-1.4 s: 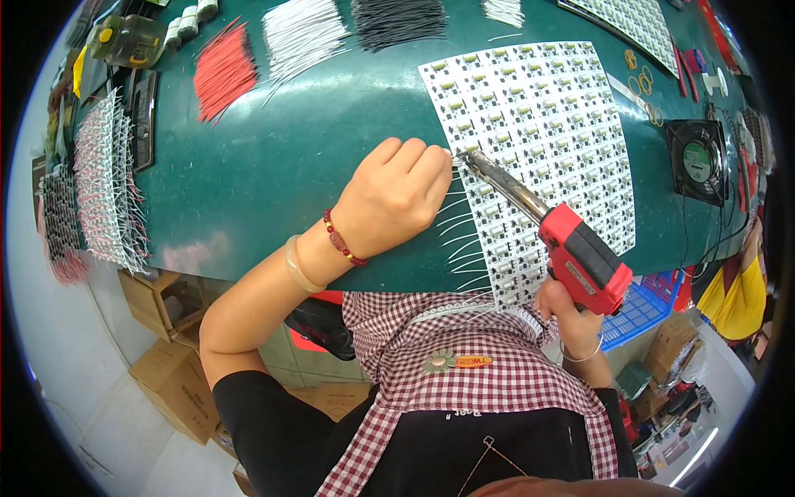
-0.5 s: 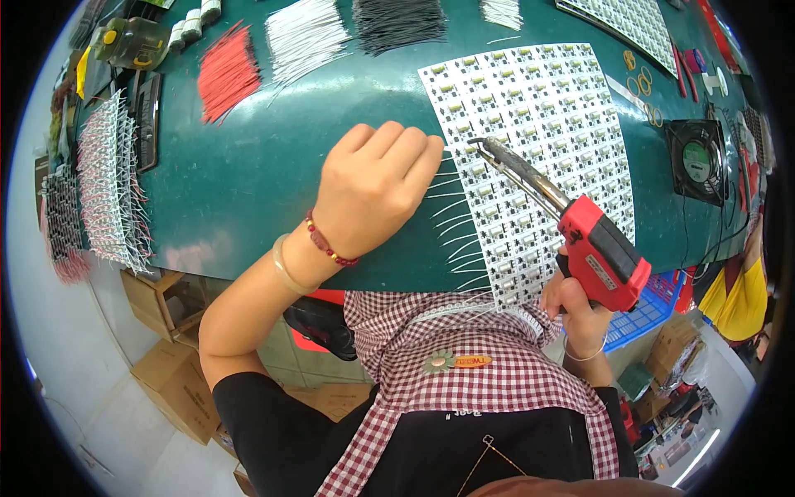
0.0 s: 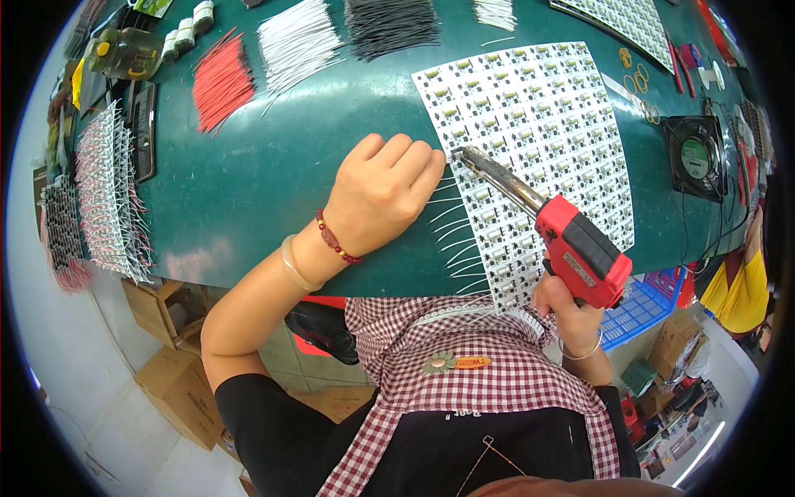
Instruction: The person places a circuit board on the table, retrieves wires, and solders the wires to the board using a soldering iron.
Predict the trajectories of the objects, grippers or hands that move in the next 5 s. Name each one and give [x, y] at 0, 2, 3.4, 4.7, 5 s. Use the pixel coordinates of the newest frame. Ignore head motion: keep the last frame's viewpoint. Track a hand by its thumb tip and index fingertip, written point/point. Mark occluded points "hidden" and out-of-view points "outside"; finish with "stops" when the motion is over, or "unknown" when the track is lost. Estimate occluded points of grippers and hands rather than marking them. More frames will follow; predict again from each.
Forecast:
red soldering gun: [566, 235] [595, 231] [573, 230] [668, 291] [641, 296]
left hand: [420, 169]/[433, 158] [424, 170]/[435, 155] [422, 168]/[433, 153] [587, 373]/[591, 368] [572, 366]/[581, 363]
right hand: [543, 280]/[544, 251] [565, 279]/[565, 244] [545, 275]/[544, 253] [650, 359]/[661, 273] [632, 288]/[631, 264]

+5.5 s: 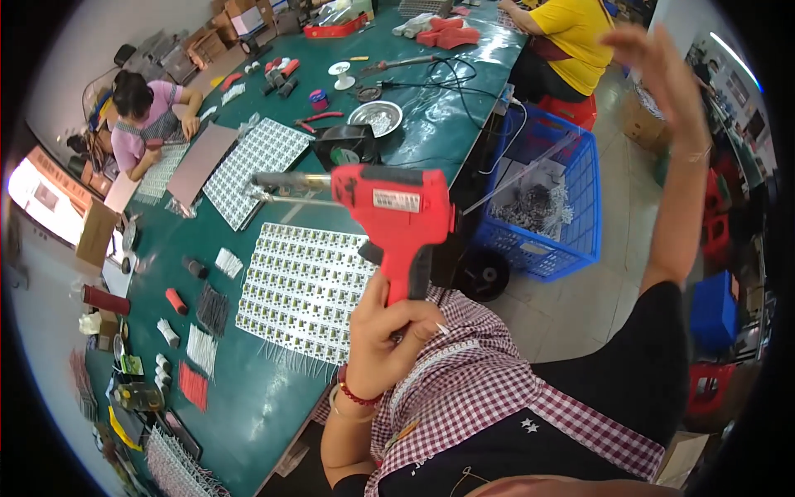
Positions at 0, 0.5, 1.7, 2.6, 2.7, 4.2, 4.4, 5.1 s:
red soldering gun: [383, 203] [337, 202] [410, 213] [414, 262] [412, 265] [466, 317] [475, 319] [475, 332]
small bunch of white wires: [442, 328] [418, 342] [445, 307] [375, 396] [371, 395] hidden hidden hidden
silver solder wire: [515, 178] [518, 161] [490, 241] hidden hidden hidden hidden hidden
left hand: [438, 322]/[436, 316] [417, 328]/[416, 321] [443, 302]/[441, 298] [372, 402]/[364, 402] [371, 402]/[363, 401] [365, 390]/[355, 378] stops
right hand: [654, 32]/[605, 35] [710, 44]/[673, 55] [536, 310]/[524, 307] [423, 274]/[396, 274] [420, 279]/[395, 278] [475, 344]/[462, 336] [482, 352]/[477, 346] [479, 363]/[472, 350]

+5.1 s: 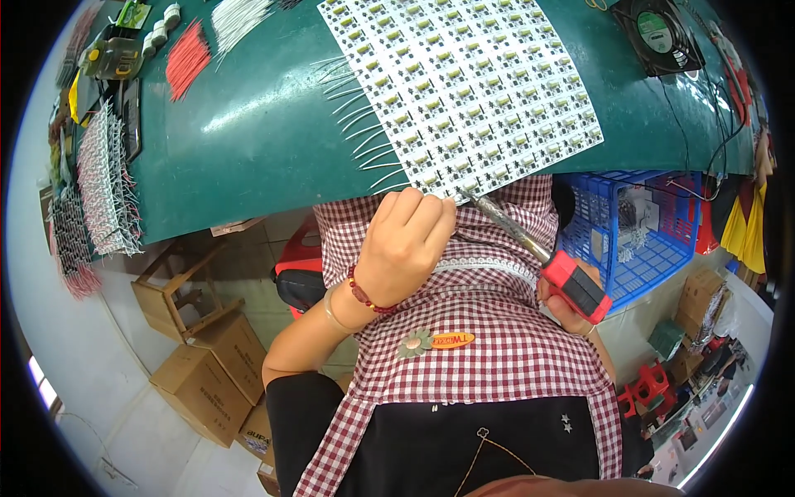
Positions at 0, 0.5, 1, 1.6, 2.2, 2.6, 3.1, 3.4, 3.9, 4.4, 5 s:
red soldering gun: [566, 276] [568, 281] [561, 279] [591, 278] [573, 272] [572, 274] [564, 278] [571, 279] [575, 281] [583, 274] [572, 264]
small bunch of white wires: hidden hidden hidden hidden [435, 184] hidden hidden hidden hidden [437, 203] hidden
left hand: [435, 223]/[450, 201] [434, 223]/[450, 203] [432, 223]/[450, 202] [433, 218]/[446, 206] [428, 206]/[441, 193] [426, 211]/[440, 191] [422, 206]/[444, 190] [421, 208]/[444, 191] [424, 209]/[445, 190] [408, 213]/[425, 196] [424, 202]/[441, 187]
right hand: [540, 301]/[545, 283] [545, 298]/[550, 289] [538, 293]/[546, 287] [570, 319]/[556, 272] [543, 306]/[541, 295] [541, 306]/[542, 291] [539, 309]/[542, 297] [541, 311]/[542, 301] [542, 309]/[545, 296] [547, 304]/[550, 287] [539, 296]/[542, 282]

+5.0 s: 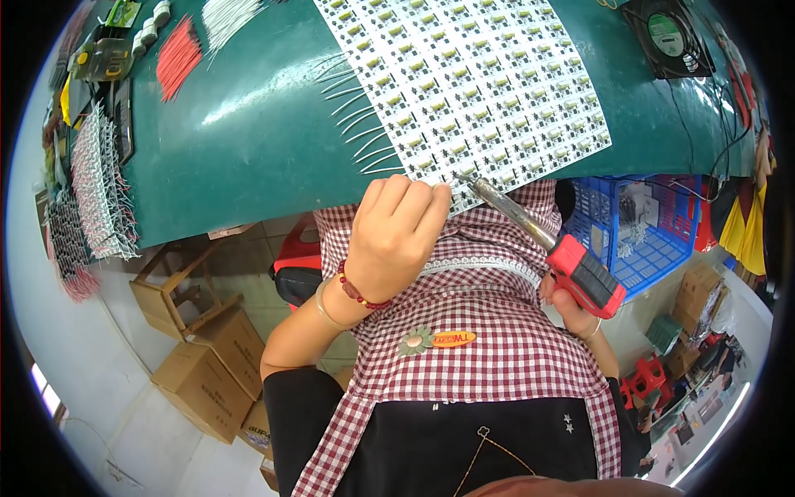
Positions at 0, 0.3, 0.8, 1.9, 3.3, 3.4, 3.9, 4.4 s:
left hand: [427, 205]/[445, 190] [430, 209]/[448, 189] [429, 210]/[446, 189] [418, 220]/[436, 198] [427, 197]/[435, 183] [427, 198]/[434, 184] [424, 192]/[442, 179] [417, 190]/[431, 179]

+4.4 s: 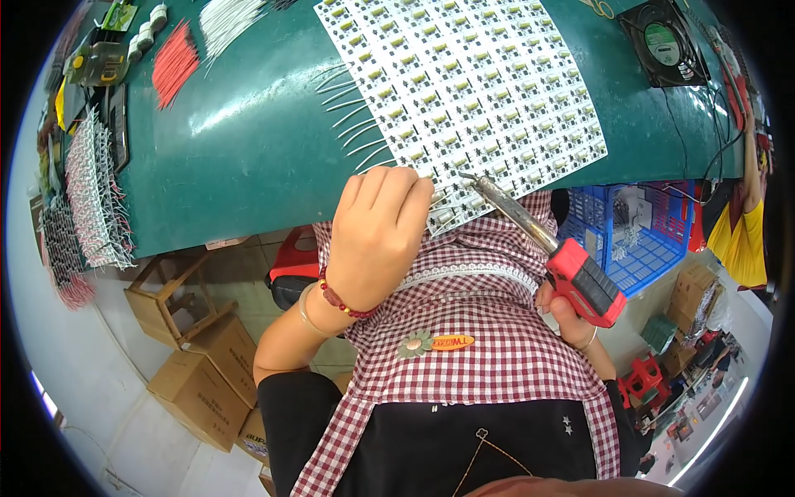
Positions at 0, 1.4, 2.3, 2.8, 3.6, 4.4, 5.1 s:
red soldering gun: [574, 271] [566, 269] [571, 267] [594, 220] [624, 161] [625, 157] [637, 184]
left hand: [415, 201]/[429, 189] [421, 198]/[436, 186] [424, 199]/[439, 188] [392, 457]/[359, 468] [165, 432]/[195, 484] [586, 384]/[502, 426] [628, 326]/[592, 341]
right hand: [539, 305]/[540, 290] [537, 298]/[541, 282] [539, 301]/[539, 286] [573, 254]/[559, 216] [605, 190]/[590, 162] [613, 186]/[594, 160] [617, 211]/[603, 185]

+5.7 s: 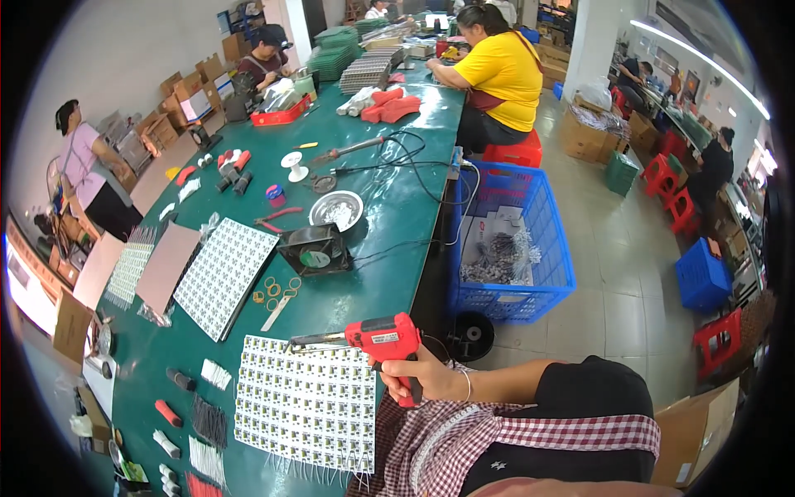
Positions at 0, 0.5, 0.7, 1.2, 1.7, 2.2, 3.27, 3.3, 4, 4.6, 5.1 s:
red soldering gun: [376, 338] [371, 340] [369, 338] [363, 334] [391, 305] [382, 308] [361, 384] [362, 387] [375, 401] [365, 395] [376, 398]
small bunch of white wires: hidden hidden hidden hidden hidden [222, 365] [374, 428] [373, 428] [380, 432] stops
left hand: [376, 422]/[368, 440] [379, 411]/[368, 423] [370, 412]/[359, 421] [341, 448]/[332, 453] [230, 378]/[225, 373] [231, 375]/[226, 375] [373, 439]/[373, 429] [373, 438]/[373, 429] [378, 442]/[377, 436] stops
right hand: [383, 366]/[370, 363] [375, 368]/[366, 364] [376, 364]/[363, 360] [376, 354]/[362, 357] [400, 322]/[384, 329] [392, 326]/[379, 331] [370, 423]/[361, 409] [372, 425]/[363, 410] [386, 434]/[378, 421] [377, 429]/[371, 421] [385, 435]/[379, 428]

